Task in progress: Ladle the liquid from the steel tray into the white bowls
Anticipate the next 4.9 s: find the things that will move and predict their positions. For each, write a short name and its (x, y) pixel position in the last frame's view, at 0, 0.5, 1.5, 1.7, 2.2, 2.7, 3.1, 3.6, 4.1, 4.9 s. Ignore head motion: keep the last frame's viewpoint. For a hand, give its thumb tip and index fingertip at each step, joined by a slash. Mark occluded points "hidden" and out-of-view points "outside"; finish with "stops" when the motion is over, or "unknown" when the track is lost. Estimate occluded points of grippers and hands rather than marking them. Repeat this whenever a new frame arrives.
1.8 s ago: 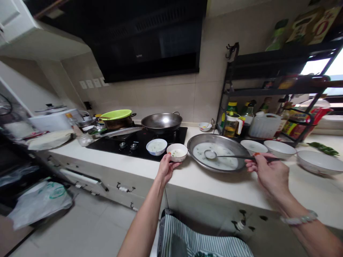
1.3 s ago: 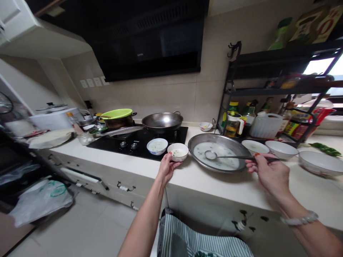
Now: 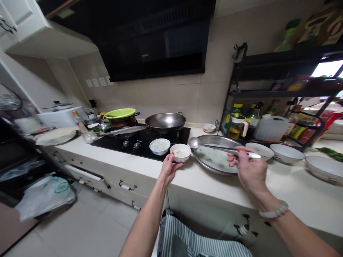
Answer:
long-handled steel ladle: (219, 148) (235, 161) (241, 159) (240, 159) (241, 160) (221, 145) (202, 150) (222, 149) (233, 164) (243, 162)
right hand: (237, 148)/(237, 149) (249, 163)/(248, 162) (259, 157)/(261, 159) (259, 158)/(261, 159) (257, 156)/(260, 159) (238, 140)/(241, 142) (214, 152)/(211, 150) (240, 148)/(239, 150) (247, 164)/(246, 163) (257, 159)/(261, 162)

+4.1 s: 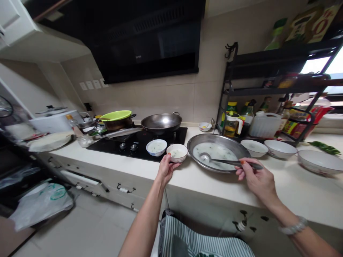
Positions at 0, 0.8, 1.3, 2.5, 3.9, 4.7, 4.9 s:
long-handled steel ladle: (228, 161) (238, 159) (239, 159) (239, 156) (235, 156) (210, 142) (200, 145)
right hand: (241, 161)/(241, 160) (251, 155)/(255, 158) (255, 154)/(259, 157) (253, 152)/(257, 154) (251, 151)/(254, 153) (223, 134)/(226, 137) (211, 141)/(211, 141)

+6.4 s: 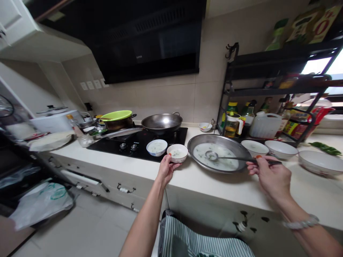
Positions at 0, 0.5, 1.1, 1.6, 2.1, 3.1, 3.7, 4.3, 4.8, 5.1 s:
long-handled steel ladle: (237, 158) (237, 157) (236, 157) (236, 157) (224, 145) (208, 150) (230, 150) (231, 159) (235, 157) (235, 157)
right hand: (253, 154)/(256, 157) (253, 153)/(255, 155) (251, 152)/(254, 155) (251, 153)/(254, 155) (240, 139)/(242, 141) (223, 146)/(225, 148) (246, 146)/(248, 149) (244, 154)/(245, 156) (250, 152)/(254, 155) (250, 152)/(254, 154)

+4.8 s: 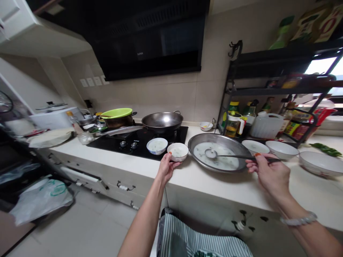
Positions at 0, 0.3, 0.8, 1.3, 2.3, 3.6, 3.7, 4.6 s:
long-handled steel ladle: (236, 156) (236, 156) (236, 156) (234, 154) (204, 148) (233, 156) stops
right hand: (252, 152)/(255, 155) (251, 152)/(255, 154) (250, 151)/(254, 154) (250, 150)/(252, 151) (220, 148)/(219, 147) (248, 151)/(251, 154) (247, 151)/(251, 154) (250, 152)/(253, 154)

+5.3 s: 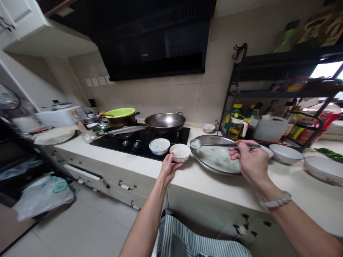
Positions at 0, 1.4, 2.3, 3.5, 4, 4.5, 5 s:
long-handled steel ladle: (221, 145) (224, 160) (235, 157) (236, 155) (212, 145) (209, 151) (235, 156)
right hand: (237, 139)/(239, 142) (237, 158)/(237, 158) (251, 153)/(254, 156) (252, 150)/(256, 153) (228, 140)/(229, 143) (225, 155)/(223, 153) (246, 157)/(246, 156)

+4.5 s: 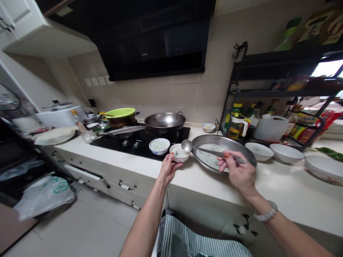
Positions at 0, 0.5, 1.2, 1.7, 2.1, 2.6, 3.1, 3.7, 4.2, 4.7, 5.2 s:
long-handled steel ladle: (209, 151) (235, 156) (236, 158) (236, 158) (238, 157) (235, 153) (208, 146) (218, 148) (221, 153) (232, 156) (236, 156)
right hand: (226, 155)/(223, 153) (246, 157)/(246, 156) (250, 154)/(254, 156) (252, 154)/(255, 156) (254, 154)/(256, 155) (252, 149)/(254, 152) (221, 142)/(221, 143) (235, 145)/(237, 148) (227, 152)/(229, 152) (246, 152)/(249, 154) (250, 152)/(254, 154)

